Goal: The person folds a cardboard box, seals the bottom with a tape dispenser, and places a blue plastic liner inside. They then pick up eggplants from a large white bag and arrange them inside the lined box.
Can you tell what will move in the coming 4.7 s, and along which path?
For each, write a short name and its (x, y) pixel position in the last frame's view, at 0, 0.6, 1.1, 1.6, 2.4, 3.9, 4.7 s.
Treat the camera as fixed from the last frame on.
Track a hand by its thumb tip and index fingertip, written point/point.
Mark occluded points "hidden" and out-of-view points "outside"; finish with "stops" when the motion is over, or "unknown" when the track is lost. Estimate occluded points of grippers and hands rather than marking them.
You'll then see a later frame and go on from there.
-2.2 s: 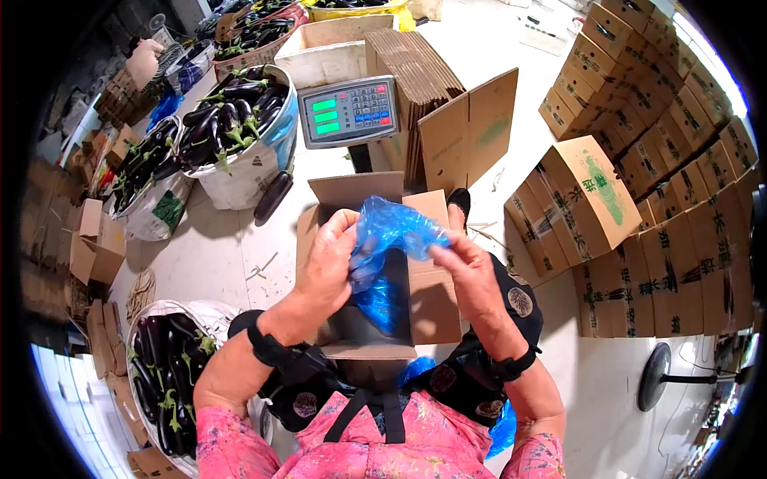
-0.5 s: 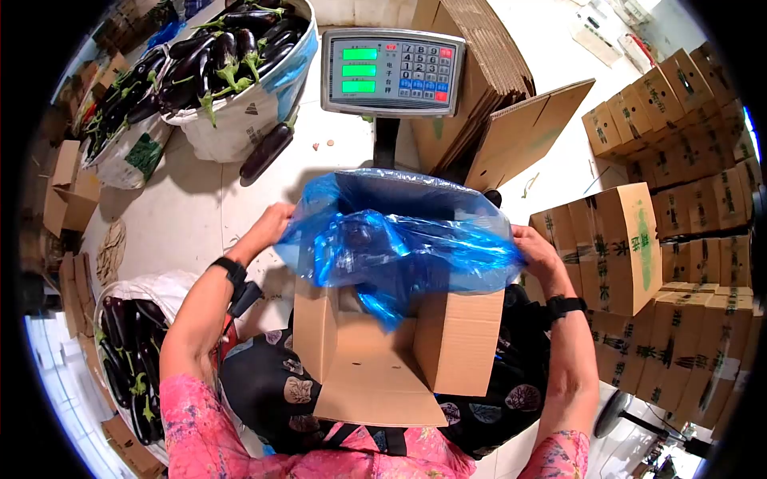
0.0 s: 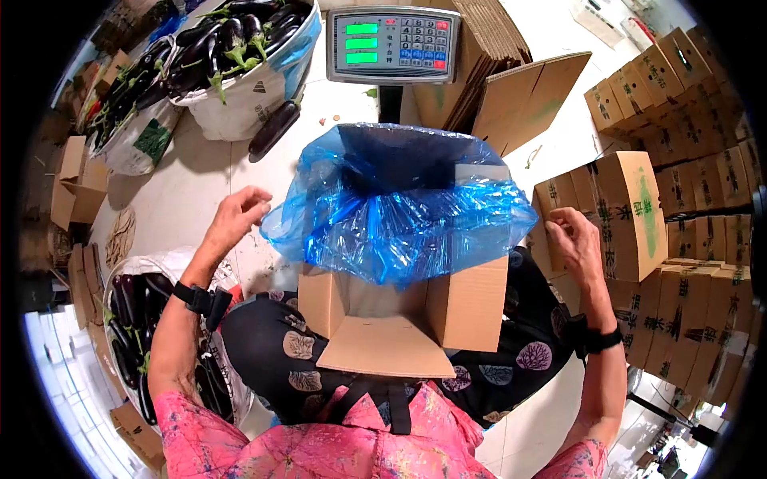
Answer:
blue plastic liner bag: (399, 213) (406, 215) (404, 205) (403, 187) (399, 183) (403, 187) (396, 190)
left hand: (267, 210)/(268, 202) (325, 272)/(344, 222) (337, 211)/(336, 195) (342, 165)/(348, 181) (332, 134)/(360, 138) (347, 251)/(358, 168) (308, 243)/(311, 238)
right hand: (547, 227)/(552, 217) (470, 291)/(474, 283) (521, 207)/(518, 229) (521, 179)/(514, 181) (453, 201)/(452, 176) (389, 225)/(411, 225) (446, 194)/(439, 170)

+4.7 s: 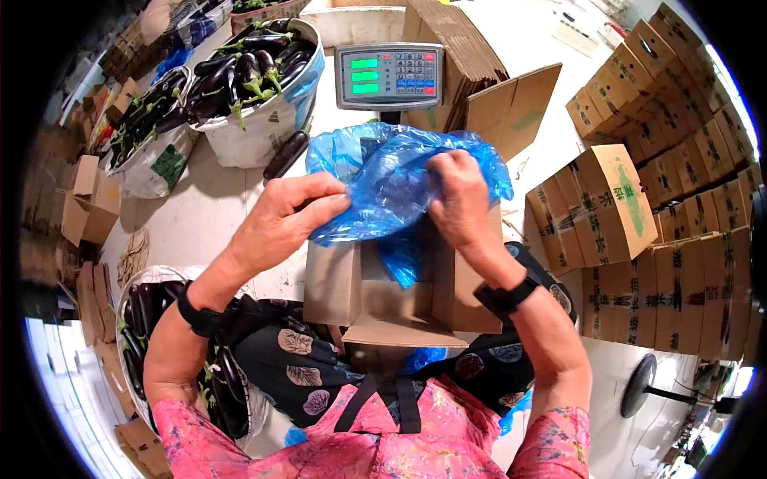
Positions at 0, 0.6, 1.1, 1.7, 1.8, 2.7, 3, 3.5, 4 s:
blue plastic liner bag: (401, 186) (385, 252) (395, 252) (393, 245) (390, 245) (391, 260) stops
open cardboard box: (400, 254) (400, 254) (400, 254) (398, 261) (396, 261) (392, 270) (397, 270) (396, 274) (398, 266)
left hand: (342, 204)/(342, 206) (286, 329)/(298, 321) (307, 323)/(303, 326) (317, 278)/(321, 268) (312, 279)/(318, 271) (309, 288)/(314, 285) (310, 284)/(319, 279) (311, 288)/(314, 287) (323, 277)/(329, 276)
right hand: (441, 184)/(433, 165) (484, 380)/(475, 371) (458, 386)/(451, 380) (483, 335)/(481, 332) (487, 324)/(485, 327) (496, 285)/(497, 287) (509, 289)/(509, 282) (473, 275)/(496, 254) (450, 284)/(469, 271)

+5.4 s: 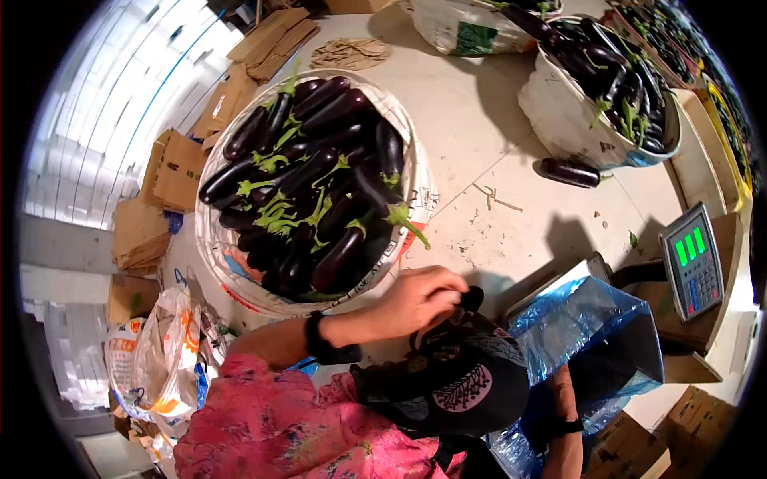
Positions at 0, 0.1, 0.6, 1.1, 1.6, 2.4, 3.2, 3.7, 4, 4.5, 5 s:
dark purple eggplant: (373, 186) (373, 186) (362, 181) (395, 224) (657, 379) (562, 370) hidden hidden hidden hidden hidden
dark purple eggplant: (389, 146) (389, 146) (389, 146) (389, 146) (389, 146) (389, 146) (384, 142) (380, 197) (384, 203) stops
dark purple eggplant: (308, 171) (308, 171) (308, 171) (308, 171) (308, 171) (308, 171) (308, 171) (308, 171) (313, 169) (338, 161) (605, 253)
left hand: (453, 296)/(459, 289) (394, 280)/(398, 271) (380, 192)/(392, 200) (365, 277)/(410, 235) (567, 350)/(631, 314) (449, 314)/(457, 303) (388, 154)/(380, 158) (365, 209)/(363, 198) (307, 188)/(297, 160) (317, 173)/(344, 162) (585, 255)/(597, 239)
right hand: (544, 361)/(540, 348) (541, 365)/(541, 353) (539, 384)/(544, 384) (557, 390)/(562, 380) (580, 401)/(618, 341) (571, 351)/(569, 341) (545, 364)/(545, 358) (550, 366)/(548, 368) (551, 373)/(551, 376) (564, 367)/(567, 358) (618, 380)/(635, 326)

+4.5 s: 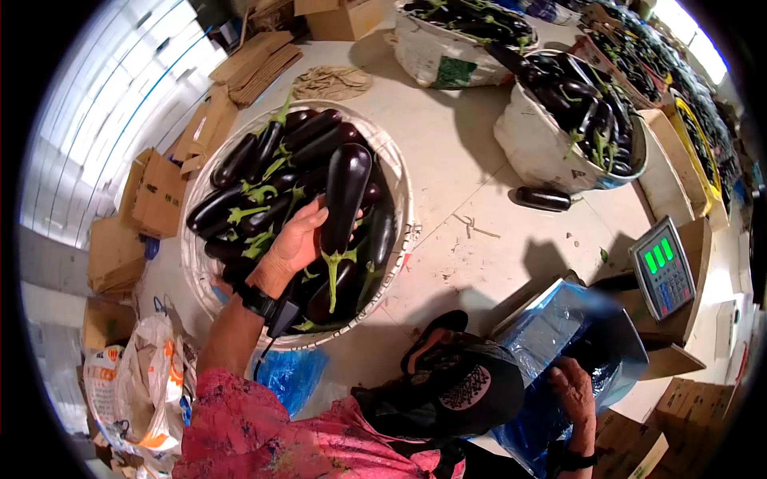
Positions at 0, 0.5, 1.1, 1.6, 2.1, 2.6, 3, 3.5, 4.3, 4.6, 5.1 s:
dark purple eggplant: (344, 198) (586, 271) (568, 381) (549, 364) hidden hidden hidden hidden (569, 372) hidden hidden
dark purple eggplant: (312, 128) (312, 128) (312, 128) (312, 128) (312, 128) (312, 128) (312, 128) (312, 129) (561, 281) (581, 379) (557, 367)
left hand: (327, 208)/(348, 198) (579, 276)/(581, 262) (509, 306)/(513, 305) (546, 326)/(542, 305) (528, 343)/(550, 312) (318, 194)/(317, 180) (267, 160)/(259, 144) (313, 145)/(298, 131) (572, 265)/(555, 282) (590, 382)/(581, 373) (554, 379)/(580, 350)
right hand: (554, 372)/(555, 365) (608, 369)/(615, 327) (573, 364)/(572, 366) (562, 344)/(567, 344) (542, 361)/(538, 355) (554, 366)/(550, 363) (544, 376)/(541, 375) (532, 374)/(529, 373) (596, 390)/(606, 381) (596, 387)/(618, 382) (593, 388)/(611, 382)

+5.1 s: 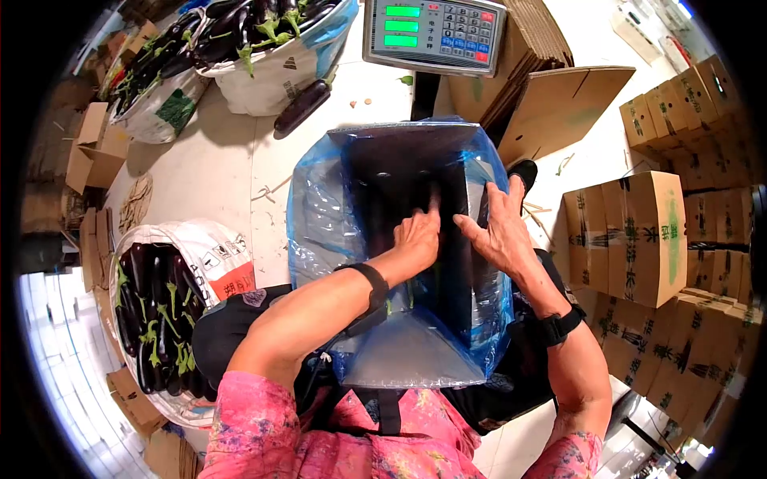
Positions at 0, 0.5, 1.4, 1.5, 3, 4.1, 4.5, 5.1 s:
dark purple eggplant: (422, 228) (427, 248) hidden hidden hidden hidden hidden hidden
dark purple eggplant: (208, 370) (208, 370) (208, 370) (209, 371) (282, 322) hidden hidden hidden
dark purple eggplant: (174, 382) (174, 382) (174, 382) (174, 382) (174, 382) (174, 382) (181, 388) (164, 361)
left hand: (433, 240)/(430, 188) (436, 240)/(443, 200) (189, 362)/(186, 352) (200, 363)/(193, 355) (239, 352)/(233, 275) (189, 375)/(176, 364) (190, 377)/(183, 364) (129, 349)/(135, 323)
right hand: (459, 220)/(494, 186) (462, 237)/(490, 209) (340, 324)/(369, 281) (325, 344)/(350, 301) (264, 281)/(296, 233) (380, 266)/(374, 252) (387, 274)/(382, 260) (366, 289)/(373, 277)

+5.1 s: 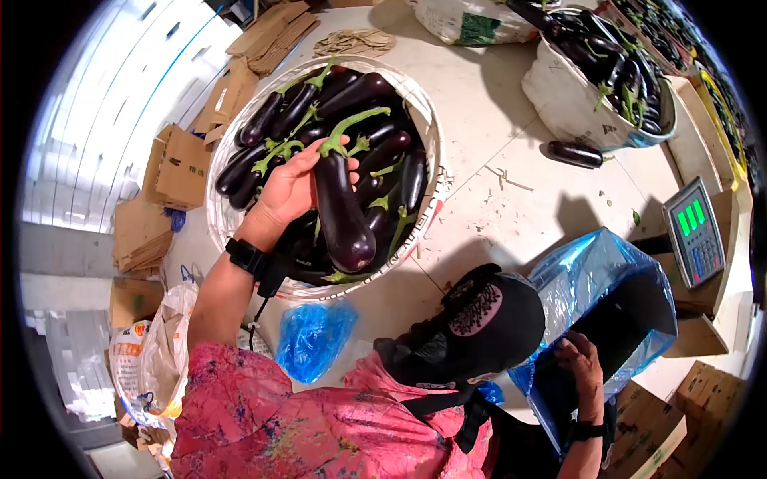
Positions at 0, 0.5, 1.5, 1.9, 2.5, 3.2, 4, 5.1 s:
dark purple eggplant: (342, 211) (539, 261) (563, 359) stops
dark purple eggplant: (246, 189) (246, 189) (246, 189) (243, 190) (242, 181) (589, 235) (577, 354) (575, 369)
left hand: (314, 152)/(347, 140) (558, 163)/(549, 139) (402, 240)/(411, 240) (276, 192)/(267, 174) (262, 168)/(258, 158) (609, 127)/(614, 138) (591, 334)/(579, 326) (469, 134)/(465, 127)
right hand: (568, 343)/(565, 336) (609, 342)/(607, 323) (558, 348)/(557, 343) (561, 352)/(560, 340) (580, 347)/(584, 346) (571, 321)/(575, 335) (591, 339)/(589, 339) (591, 362)/(597, 342)

